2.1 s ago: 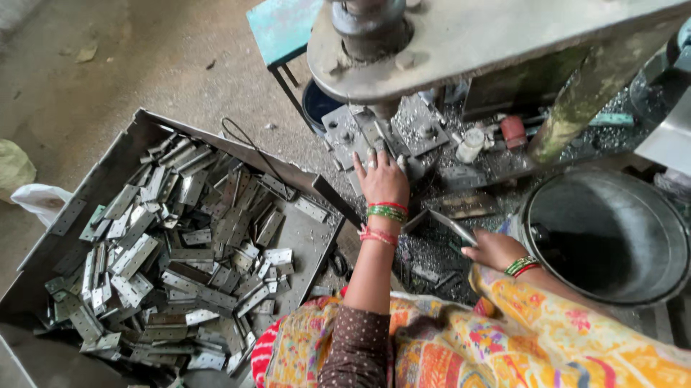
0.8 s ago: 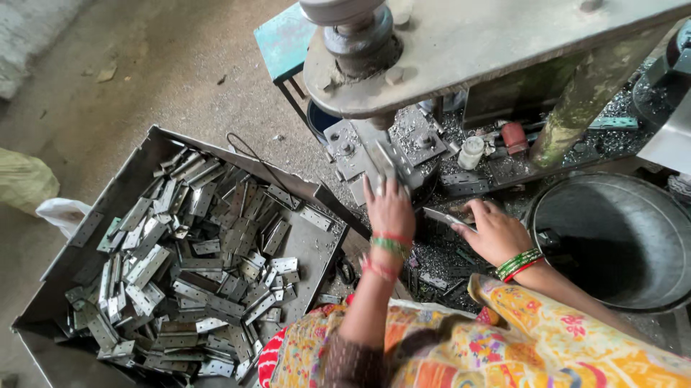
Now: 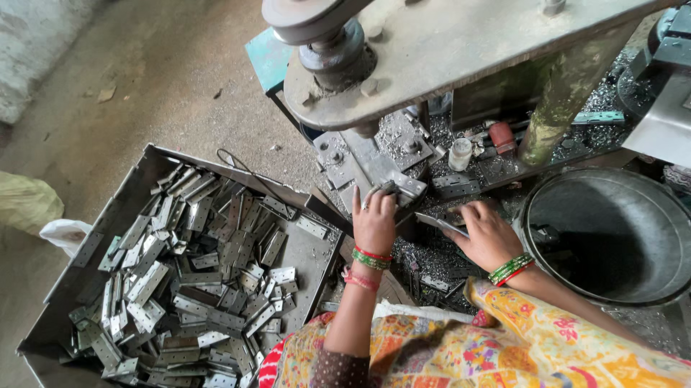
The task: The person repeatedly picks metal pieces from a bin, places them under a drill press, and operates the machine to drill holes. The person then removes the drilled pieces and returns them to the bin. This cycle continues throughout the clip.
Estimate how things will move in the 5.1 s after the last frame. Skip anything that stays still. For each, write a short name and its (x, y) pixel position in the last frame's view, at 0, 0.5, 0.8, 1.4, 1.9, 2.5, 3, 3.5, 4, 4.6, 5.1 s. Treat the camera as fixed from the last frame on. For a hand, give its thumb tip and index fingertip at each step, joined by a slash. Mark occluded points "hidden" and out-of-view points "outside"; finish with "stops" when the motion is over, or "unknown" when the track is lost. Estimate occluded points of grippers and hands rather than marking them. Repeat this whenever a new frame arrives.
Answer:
metal drill press lever handle: (441, 225) (444, 224) (441, 226) (445, 235) (452, 230) (448, 237) (445, 233) (445, 233) (450, 234) (448, 231) (460, 229)
steel hinge with holes: (399, 189) (353, 184) (383, 185) (374, 166) (369, 161) (371, 162) (364, 151) (364, 150) (361, 147) (362, 141) (357, 133)
left hand: (387, 202)/(388, 194) (368, 193)/(354, 170) (403, 202)/(383, 189) (397, 180)/(380, 176) (395, 180)/(382, 178) (388, 177)/(384, 178) (385, 173)/(378, 174) (382, 175)/(378, 176) (383, 173)/(377, 175) (385, 171)/(377, 171) (384, 176)/(384, 177)
right hand: (447, 230)/(458, 207) (448, 234)/(457, 211) (448, 240)/(458, 216) (458, 258)/(472, 243) (461, 255)/(474, 244) (460, 258)/(477, 251) (457, 255)/(475, 244) (458, 254)/(476, 245) (462, 256)/(475, 248) (456, 256)/(473, 250) (472, 256)/(487, 247)

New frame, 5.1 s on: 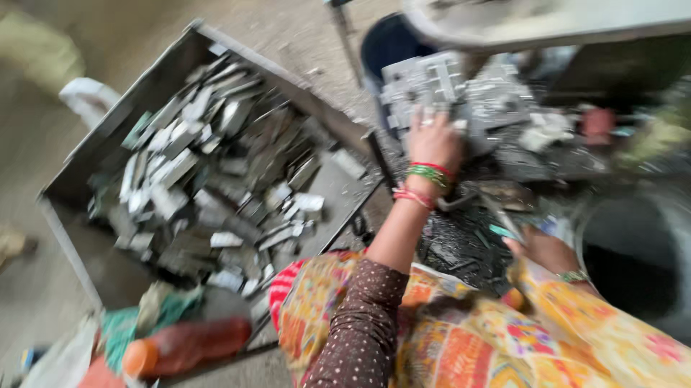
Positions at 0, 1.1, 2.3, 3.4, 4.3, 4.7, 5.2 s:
metal drill press lever handle: (501, 218) (498, 214) (495, 222) (497, 223) (513, 206) stops
dark steel hinge with holes: hidden (370, 140) (450, 126) (446, 108) (484, 165) (467, 140) (464, 141)
left hand: (452, 140)/(450, 140) (348, 152)/(345, 131) (470, 144)/(452, 133) (456, 138)/(449, 135) (479, 194)/(473, 187) (472, 147)/(463, 135) (481, 174)/(458, 151)
right hand: (506, 247)/(523, 243) (503, 238)/(522, 232) (503, 244)/(520, 239) (505, 246)/(526, 245) (520, 210)/(550, 191) (520, 213)/(547, 192) (518, 219)/(542, 200)

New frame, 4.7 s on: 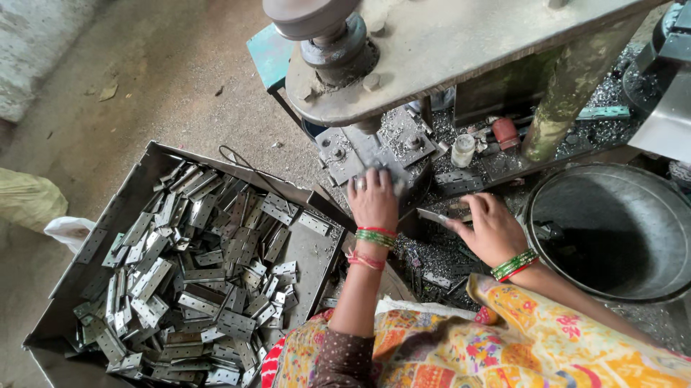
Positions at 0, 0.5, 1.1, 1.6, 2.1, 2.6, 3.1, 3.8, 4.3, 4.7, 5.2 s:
metal drill press lever handle: (441, 219) (439, 219) (451, 239) (451, 236) (454, 225) (461, 230) (463, 218) (464, 220) (451, 222) (448, 226) (459, 233)
dark steel hinge with holes: (387, 175) (388, 175) (383, 173) (369, 160) (368, 139) (355, 139) (363, 137) (363, 137) (363, 137) (363, 137) hidden
steel hinge with holes: hidden hidden hidden hidden hidden hidden hidden (263, 264) (318, 212) (383, 168) (378, 161)
left hand: (393, 180)/(382, 172) (411, 198)/(388, 184) (397, 188)/(386, 187) (388, 179)/(381, 177) (385, 174)/(380, 169) (384, 181)/(385, 179) (287, 264)/(264, 258) (269, 261)/(268, 259) (324, 231)/(323, 221) (404, 185)/(388, 176) (399, 179)/(389, 180)
right hand: (450, 223)/(465, 199) (450, 228)/(464, 206) (463, 261)/(477, 247) (463, 255)/(477, 244) (466, 252)/(483, 245) (474, 255)/(491, 250) (474, 240)/(499, 233) (475, 242)/(497, 236) (465, 245)/(481, 238) (460, 249)/(476, 234) (474, 248)/(486, 238)

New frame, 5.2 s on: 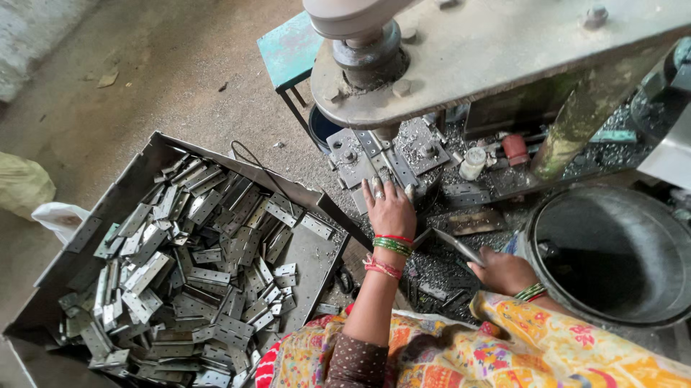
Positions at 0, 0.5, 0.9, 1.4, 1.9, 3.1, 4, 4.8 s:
metal drill press lever handle: (459, 247) (459, 248) (453, 236) (456, 234) (454, 235) (456, 233) (448, 231) (453, 237)
steel hinge with holes: (389, 168) (386, 165) (383, 158) (379, 148) (378, 145) (408, 186) (398, 180) (390, 164)
left hand: (407, 189)/(396, 189) (405, 181)/(393, 180) (396, 179)/(392, 179) (395, 177)/(392, 177) (390, 170)/(389, 171) (405, 206)/(399, 199) (418, 195)/(401, 190) (407, 183)/(398, 183)
right hand: (473, 263)/(485, 254) (469, 266)/(485, 260) (465, 261)/(483, 252) (468, 263)/(486, 253) (462, 256)/(481, 247) (465, 225)/(479, 217) (461, 235)/(476, 224) (468, 262)/(482, 254)

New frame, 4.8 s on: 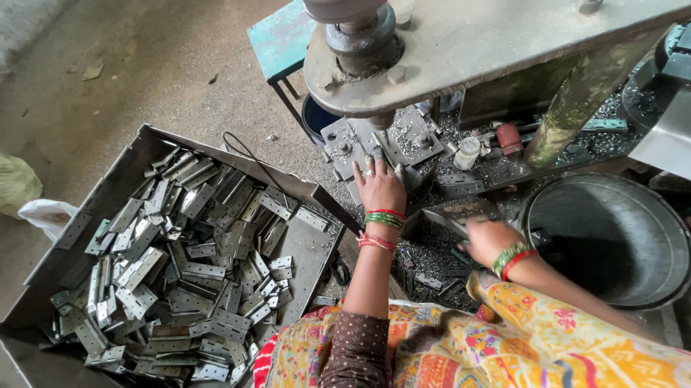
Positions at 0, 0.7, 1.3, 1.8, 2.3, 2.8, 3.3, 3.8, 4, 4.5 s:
metal drill press lever handle: (446, 222) (452, 229) (453, 223) (453, 235) (458, 224) (456, 220) (446, 223) stops
steel hinge with holes: (380, 151) (371, 139) (371, 129) (363, 135) stops
steel hinge with holes: hidden hidden hidden hidden hidden (253, 261) (357, 176) (364, 184) (366, 184) (386, 166)
left hand: (398, 170)/(389, 170) (387, 164)/(383, 165) (389, 163)/(384, 167) (384, 163)/(383, 159) (282, 245)/(256, 242) (259, 255)/(259, 256) (360, 209)/(359, 189) (374, 215)/(357, 181) (378, 216)/(361, 191) (410, 183)/(393, 178)
right hand: (461, 246)/(475, 237) (462, 251)/(482, 245) (464, 253)/(476, 243) (464, 249)/(479, 243) (468, 246)/(492, 239) (467, 240)/(486, 235) (456, 245)/(473, 236) stops

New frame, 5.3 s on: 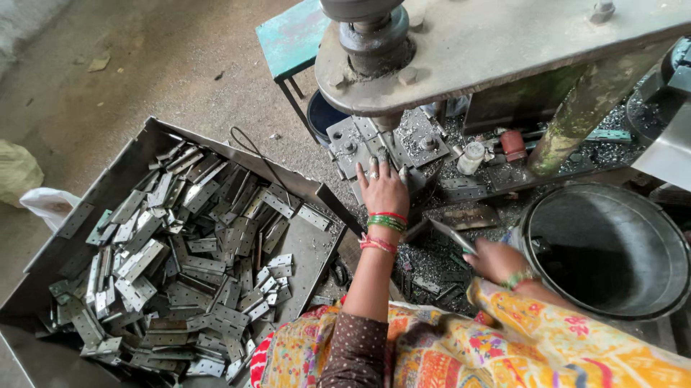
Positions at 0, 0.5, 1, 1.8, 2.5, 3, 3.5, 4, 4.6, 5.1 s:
steel hinge with holes: (382, 153) (379, 142) (377, 135) (416, 195) (391, 174) (396, 173) (389, 164) (385, 152) (380, 144) (377, 141)
left hand: (399, 174)/(392, 171) (390, 170)/(386, 169) (390, 164)/(386, 165) (412, 211)/(409, 206) (402, 201)/(385, 188) (412, 196)/(399, 187) (408, 182)/(391, 173) (403, 177)/(393, 184) (391, 170)/(388, 172) (389, 169)/(387, 168)
right hand: (463, 255)/(481, 249) (462, 255)/(479, 248) (463, 250)/(480, 244) (457, 227)/(475, 209) (455, 234)/(470, 215) (455, 241)/(470, 223) (460, 257)/(471, 236) (460, 255)/(475, 242) (461, 256)/(477, 247) (460, 255)/(478, 247)

